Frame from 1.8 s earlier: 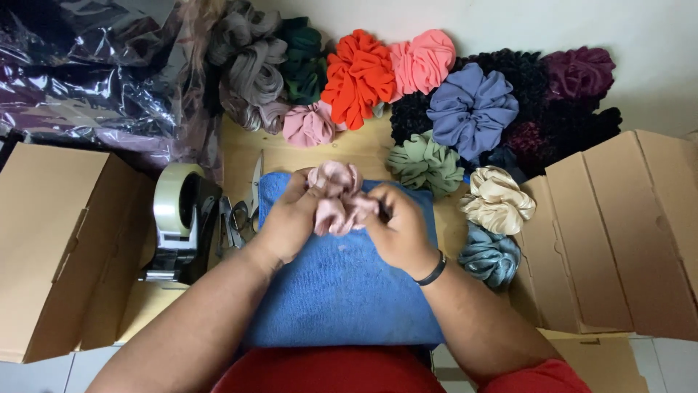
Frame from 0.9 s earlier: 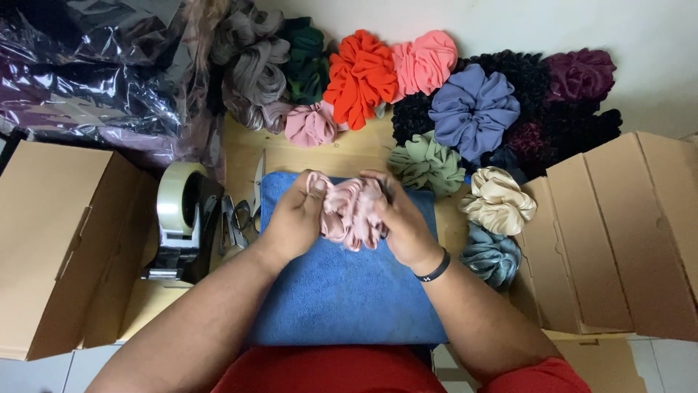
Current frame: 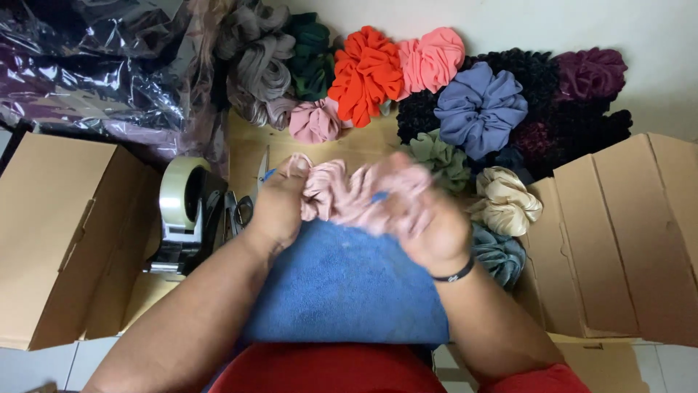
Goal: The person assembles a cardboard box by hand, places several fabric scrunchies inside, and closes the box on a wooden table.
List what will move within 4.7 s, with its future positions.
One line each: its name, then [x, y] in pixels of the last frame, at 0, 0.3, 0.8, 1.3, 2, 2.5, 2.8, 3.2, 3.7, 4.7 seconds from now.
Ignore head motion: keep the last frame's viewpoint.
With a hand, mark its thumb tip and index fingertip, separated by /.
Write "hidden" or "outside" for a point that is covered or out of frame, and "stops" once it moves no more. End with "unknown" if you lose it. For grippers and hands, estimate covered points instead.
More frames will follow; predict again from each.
pink satin scrunchie: [354, 196] [382, 181] [377, 180] [365, 218] [356, 210] [342, 182] [346, 180] [344, 200] [363, 217] [353, 292]
black thread snips: hidden hidden hidden hidden [400, 190] [381, 211] [380, 207] [380, 205] [388, 191] hidden
left hand: [298, 164]/[310, 177] [294, 166]/[313, 179] [282, 168]/[304, 182] [357, 241]/[353, 168] [368, 232]/[358, 194] [350, 193]/[335, 175] [337, 188]/[336, 161] [349, 215]/[347, 177] [371, 246]/[386, 190] [336, 243]/[344, 218]
right hand: [414, 183]/[392, 158] [487, 157]/[465, 147] [479, 147]/[450, 145] [388, 188]/[382, 170] [382, 201]/[382, 163] [352, 219]/[362, 186] [357, 208]/[363, 197] [353, 211]/[360, 185] [370, 189]/[370, 182] [375, 290]/[364, 276]

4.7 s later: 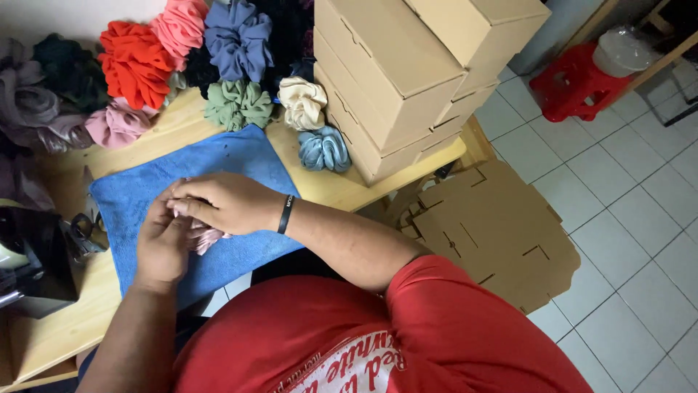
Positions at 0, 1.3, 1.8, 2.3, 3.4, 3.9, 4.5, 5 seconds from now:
pink satin scrunchie: [203, 233] [184, 203] [197, 210] [203, 214] [198, 203] [208, 211] [196, 212] [207, 203]
black thread snips: hidden hidden [187, 185] hidden hidden hidden [179, 174] [213, 166]
left hand: [183, 208]/[177, 185] [204, 213]/[172, 188] [196, 212]/[201, 214] [189, 208]/[179, 199] [227, 230]/[194, 203] [230, 237]/[213, 204] [215, 226]/[184, 202] [219, 224]/[206, 192]
right hand: [178, 208]/[171, 205] [174, 190]/[178, 190] [173, 208]/[163, 185] [173, 183]/[170, 186] [165, 188]/[173, 179] [167, 164]/[171, 186] [176, 181]/[159, 185] [202, 144]/[183, 159]

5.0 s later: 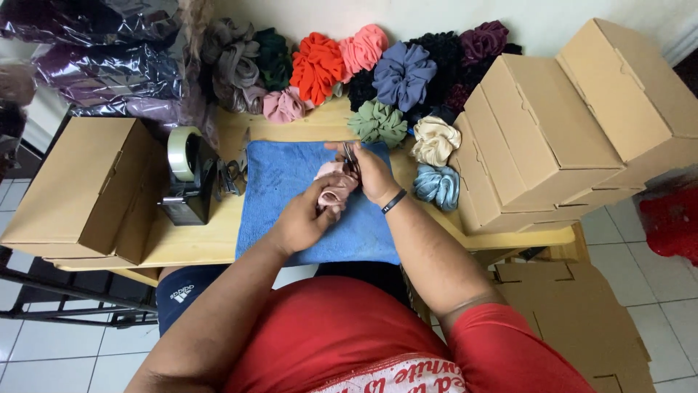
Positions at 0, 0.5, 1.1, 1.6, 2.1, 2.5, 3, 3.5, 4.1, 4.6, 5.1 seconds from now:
pink satin scrunchie: [335, 188] [330, 187] [327, 184] [324, 184] [322, 196] [326, 190] [325, 185] [320, 185] [324, 177] [325, 178] [333, 199]
left hand: [339, 208]/[341, 179] [331, 207]/[318, 190] [330, 207]/[322, 187] [321, 209]/[321, 172] [329, 210]/[330, 196] [322, 206]/[323, 184] [327, 213]/[329, 202] [331, 217]/[325, 188] [328, 214]/[333, 194] [329, 205]/[309, 164] [336, 222]/[341, 204]
right hand: [353, 140]/[329, 147] [330, 164]/[329, 168] [335, 152]/[328, 164] [336, 156]/[320, 154] [321, 171]/[312, 177] [330, 165]/[319, 155] [329, 164]/[314, 163] [326, 173]/[321, 177] [333, 156]/[324, 158] [325, 170]/[324, 176] [326, 202]/[326, 182]

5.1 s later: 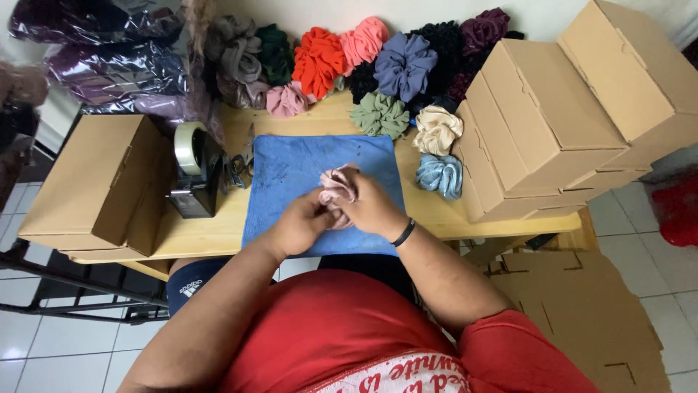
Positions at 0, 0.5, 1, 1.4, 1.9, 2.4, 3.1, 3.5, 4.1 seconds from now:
pink satin scrunchie: [337, 193] [391, 147] [395, 148] [401, 143] [409, 136] [402, 145] stops
cream satin scrunchie: [437, 129] [437, 129] [425, 118] [352, 163] [298, 189] [316, 203] [341, 180] [429, 126] [431, 128]
black thread snips: hidden [394, 173] [397, 162] [400, 154] [404, 143] [348, 198] hidden hidden hidden
left hand: [340, 215]/[344, 198] [296, 210]/[301, 190] [294, 209]/[296, 194] [321, 208]/[305, 167] [289, 202]/[286, 178] [298, 199]/[302, 179] [281, 190]/[280, 174] [300, 224]/[298, 198] [294, 214]/[292, 185]
right hand: [329, 195]/[329, 176] [384, 176]/[396, 156] [420, 135]/[435, 108] [379, 152]/[379, 149] [385, 139]/[391, 144] [330, 206]/[324, 193] [362, 171]/[364, 165] [426, 150]/[429, 136] [408, 158]/[425, 130]

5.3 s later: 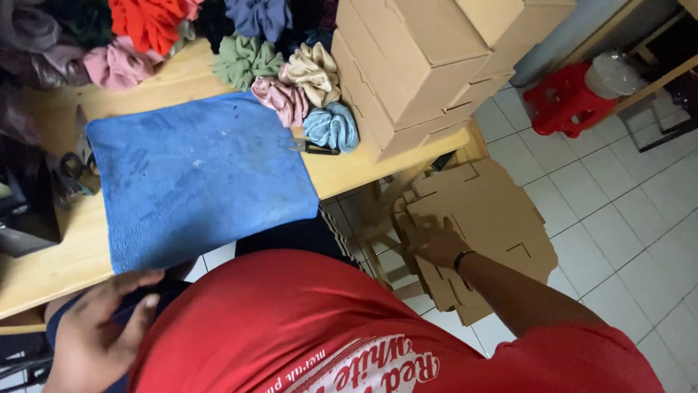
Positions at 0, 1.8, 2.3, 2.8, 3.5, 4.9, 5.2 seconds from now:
foldable cardboard box blank: [485, 235] [537, 205] hidden hidden [20, 289] [45, 171] [191, 209]
left hand: [151, 298]/[157, 280] [135, 310]/[139, 291] [125, 313]/[130, 292] outside/[41, 282] [16, 214]/[72, 191] [189, 26]/outside [140, 164]/[106, 116]
right hand: [409, 249]/[421, 220] [548, 185]/[548, 190] unknown

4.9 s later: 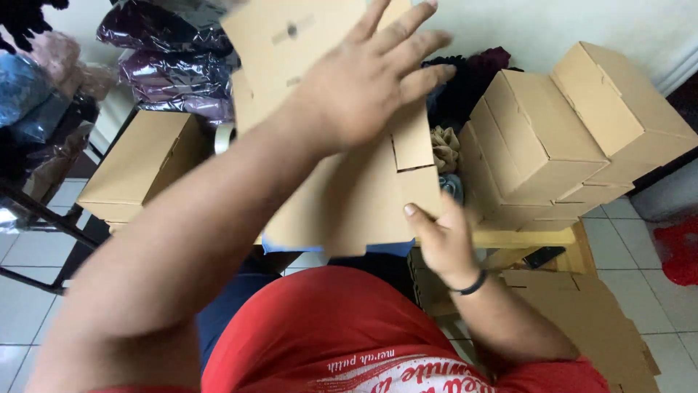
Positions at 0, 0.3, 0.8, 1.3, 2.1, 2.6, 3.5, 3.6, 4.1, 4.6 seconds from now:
foldable cardboard box blank: [338, 142] [332, 210] [327, 211] [335, 204] [333, 204] [336, 209] [336, 223] [336, 226] [337, 230] [336, 222]
left hand: [406, 96]/[436, 74] [314, 170]/[310, 137] [264, 210]/[245, 187] [268, 176]/[262, 167] [276, 156]/[276, 150] [289, 155]/[285, 155] [297, 179]/[302, 163] [298, 177]/[302, 165] [324, 172]/[321, 168] [265, 206]/[280, 187]
right hand: [408, 210]/[410, 206] [401, 248]/[401, 250] [393, 199]/[403, 192] [393, 165]/[394, 158] [390, 148]/[385, 143] [383, 145]/[380, 153] [360, 174]/[357, 161] [360, 176]/[357, 164] [339, 173]/[343, 174] [401, 196]/[389, 181]

